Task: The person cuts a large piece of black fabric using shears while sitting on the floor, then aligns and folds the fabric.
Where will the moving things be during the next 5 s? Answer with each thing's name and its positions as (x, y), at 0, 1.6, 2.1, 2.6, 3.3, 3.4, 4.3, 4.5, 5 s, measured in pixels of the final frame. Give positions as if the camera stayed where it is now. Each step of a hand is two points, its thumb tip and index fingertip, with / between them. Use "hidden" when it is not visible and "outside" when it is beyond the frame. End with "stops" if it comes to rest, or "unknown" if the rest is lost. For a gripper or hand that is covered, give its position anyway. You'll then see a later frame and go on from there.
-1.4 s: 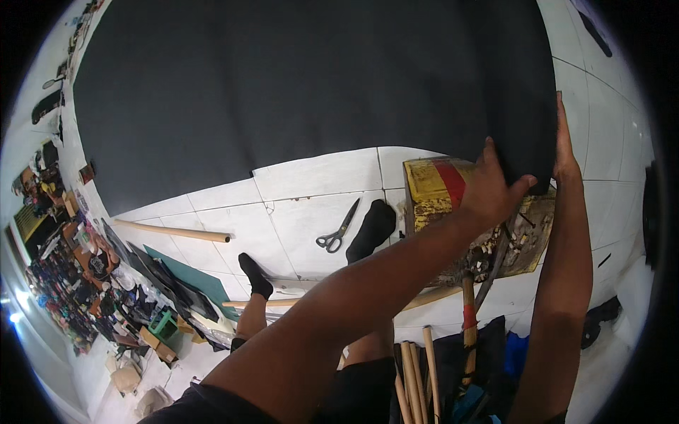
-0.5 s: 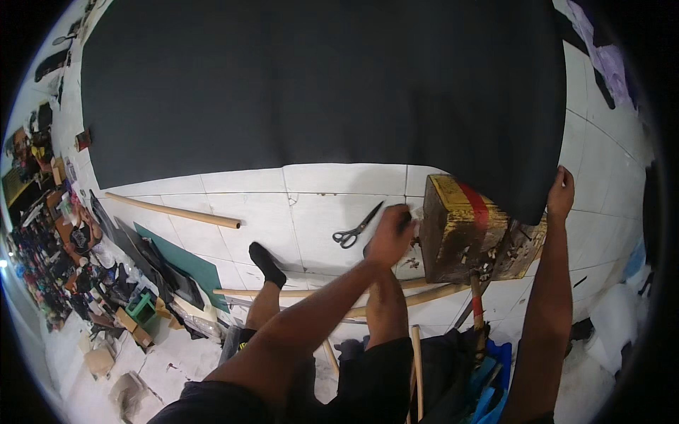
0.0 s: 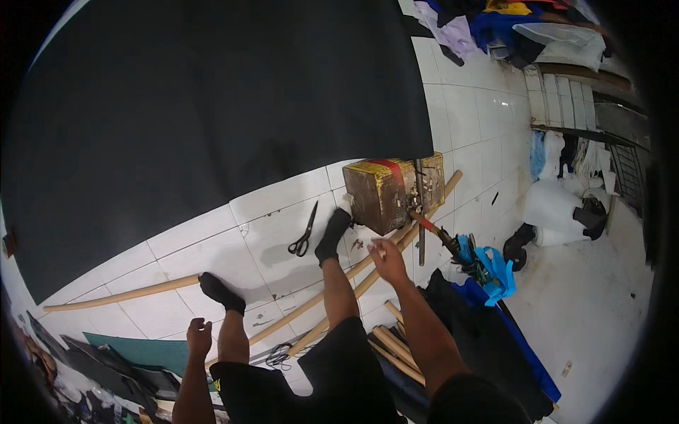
large black fabric sheet: (212, 106) (212, 106) (212, 106) (212, 106) (215, 131) (211, 125) (196, 108) (201, 100) (190, 108)
left hand: (209, 322)/(202, 319) (382, 184)/(373, 168) (382, 182)/(374, 166) (376, 181)/(367, 166) (247, 202)/(245, 188) (197, 221)/(192, 204) (173, 224)/(164, 214) stops
right hand: (371, 246)/(374, 239) (444, 146)/(441, 149) (442, 147)/(441, 147) (418, 101)/(427, 98) (411, 114)/(426, 104) (406, 113)/(424, 99) (312, 138)/(311, 143) (279, 141)/(281, 153) (263, 160)/(270, 171)

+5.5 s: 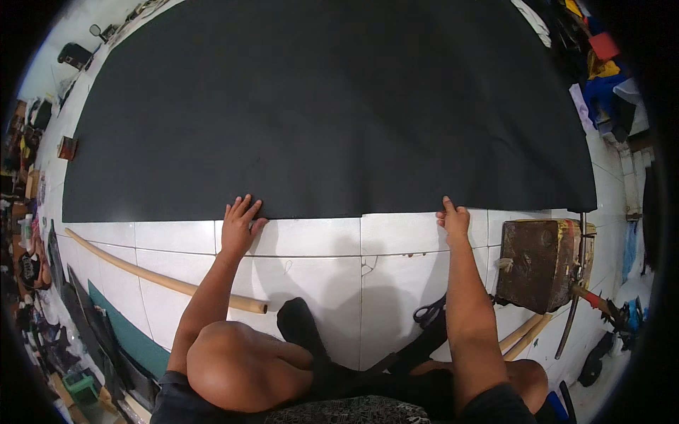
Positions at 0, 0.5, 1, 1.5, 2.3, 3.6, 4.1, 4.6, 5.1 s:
large black fabric sheet: (329, 106) (327, 113) (265, 100) (347, 113) stops
black tailor's shears: (433, 310) (433, 310) (433, 310) (433, 310) (418, 275) (369, 253) (361, 244) (363, 236) (364, 210)
left hand: (265, 221)/(258, 201) (264, 222)/(257, 206) (240, 202)/(214, 189) (247, 205)/(220, 190) (337, 221)/(341, 200) (348, 223)/(352, 211) (349, 221)/(351, 214) (348, 222)/(349, 217) (344, 229)/(351, 217)
right hand: (445, 197)/(445, 205) (447, 201)/(447, 211) (448, 200)/(448, 209) (458, 255)/(467, 261) (413, 309)/(429, 296) (359, 288)/(364, 295) (348, 277)/(356, 285) (349, 269)/(356, 282) (349, 246)/(355, 261)

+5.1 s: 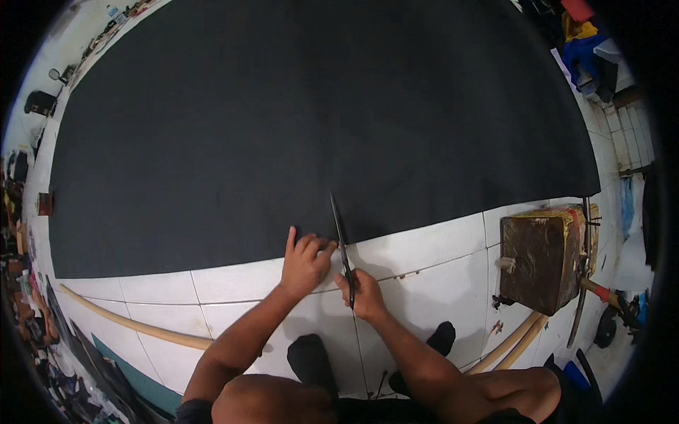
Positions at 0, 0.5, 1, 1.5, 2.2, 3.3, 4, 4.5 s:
black tailor's shears: (343, 247) (334, 207) (324, 163) (317, 123) (310, 88) (302, 62) (297, 20) (295, 20)
left hand: (327, 259)/(332, 245) (326, 275)/(329, 251) (327, 279)/(332, 250) (328, 284)/(332, 256) (312, 190)/(304, 167) (296, 125)/(273, 106) (301, 144)/(277, 127) (274, 28)/(261, 25)
right hand: (335, 277)/(345, 290) (326, 232)/(336, 247) (317, 182)/(330, 204) (307, 134)/(320, 156) (301, 100)/(314, 120) (292, 68)/(305, 85) (286, 25)/(297, 41) (286, 22)/(295, 36)

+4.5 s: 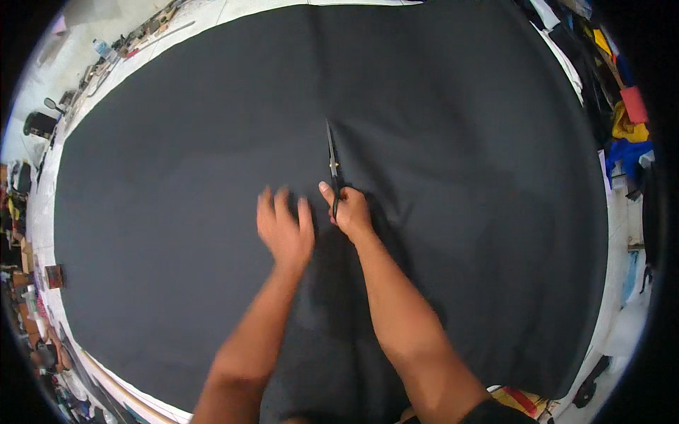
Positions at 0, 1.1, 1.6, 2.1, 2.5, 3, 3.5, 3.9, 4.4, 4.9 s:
black tailor's shears: (333, 166) (318, 60) (309, 23) (305, 3) (337, 25) (453, 274) (474, 322) outside outside outside
left hand: (304, 207)/(284, 193) (310, 178)/(287, 159) (313, 187)/(289, 167) (318, 194)/(294, 173) (315, 190)/(290, 170) (309, 171)/(288, 149) (301, 386)/(298, 368) outside outside outside
right hand: (322, 184)/(334, 208) (313, 103)/(326, 124) (307, 57)/(319, 73) (306, 22)/(315, 35) (345, 77)/(351, 87) (435, 295)/(458, 289) (442, 317)/(462, 306) outside/(444, 423) (419, 420)/(422, 418) (380, 408)/(391, 395)

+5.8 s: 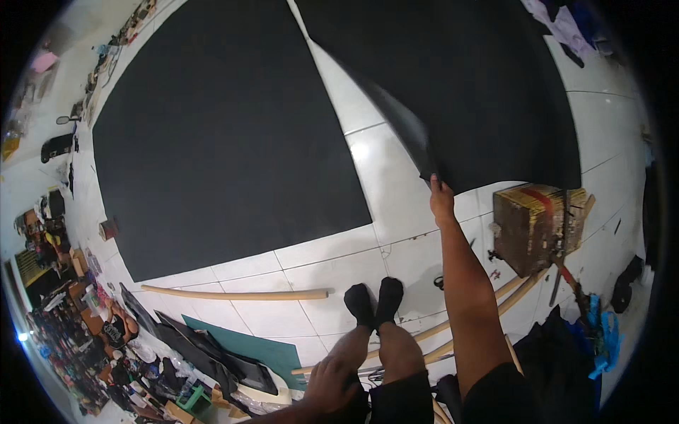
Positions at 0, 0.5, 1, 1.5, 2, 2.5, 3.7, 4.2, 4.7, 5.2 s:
large black fabric sheet: (462, 79) (459, 76) (426, 43) outside (431, 13) (376, 8) (131, 125) (118, 138) (106, 178) (103, 186)
left hand: (354, 384)/(349, 364) (328, 293)/(314, 282) (360, 66)/(340, 100) outside outside unknown
right hand: (425, 174)/(424, 181) (474, 169)/(466, 179) (496, 137)/(486, 140) (444, 35)/(532, 46) unknown

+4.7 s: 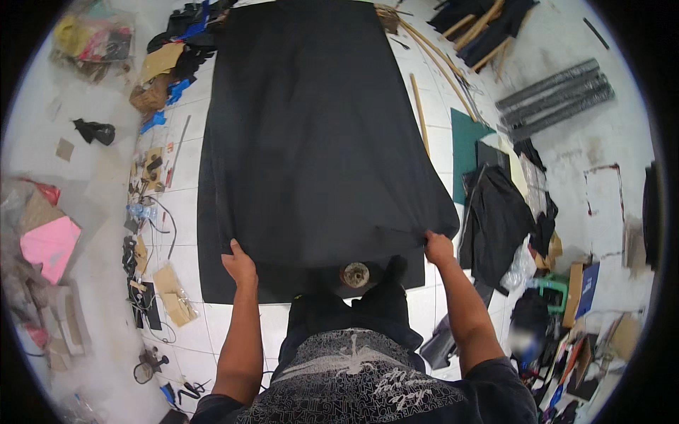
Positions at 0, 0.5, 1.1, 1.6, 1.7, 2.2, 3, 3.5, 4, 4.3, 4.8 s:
large black fabric sheet: (318, 138) (337, 181) (348, 206) (342, 211) (336, 208) (315, 205) (297, 211) (317, 214) (334, 228) (340, 225) (344, 231)
round red can weight: (354, 276) (354, 276) (354, 276) (354, 276) (354, 276) (354, 276) (355, 282) (349, 318) stops
left hand: (234, 239)/(235, 245) (242, 340)/(242, 334) (294, 312)/(292, 307) (291, 272)/(286, 267) (281, 273)/(276, 269) (294, 272)/(292, 276) (281, 265)/(281, 267) (276, 277)/(276, 278) (274, 277)/(273, 280) (269, 280)/(270, 281) (270, 291)/(271, 295)
right hand: (430, 243)/(427, 236) (432, 322)/(430, 317) (420, 296)/(418, 289) (407, 263)/(405, 255) (403, 262)/(401, 254) (394, 262)/(399, 255) (358, 287)/(364, 282) (350, 323)/(352, 315) (400, 273)/(401, 274) (409, 269)/(408, 270) (410, 278)/(408, 284)

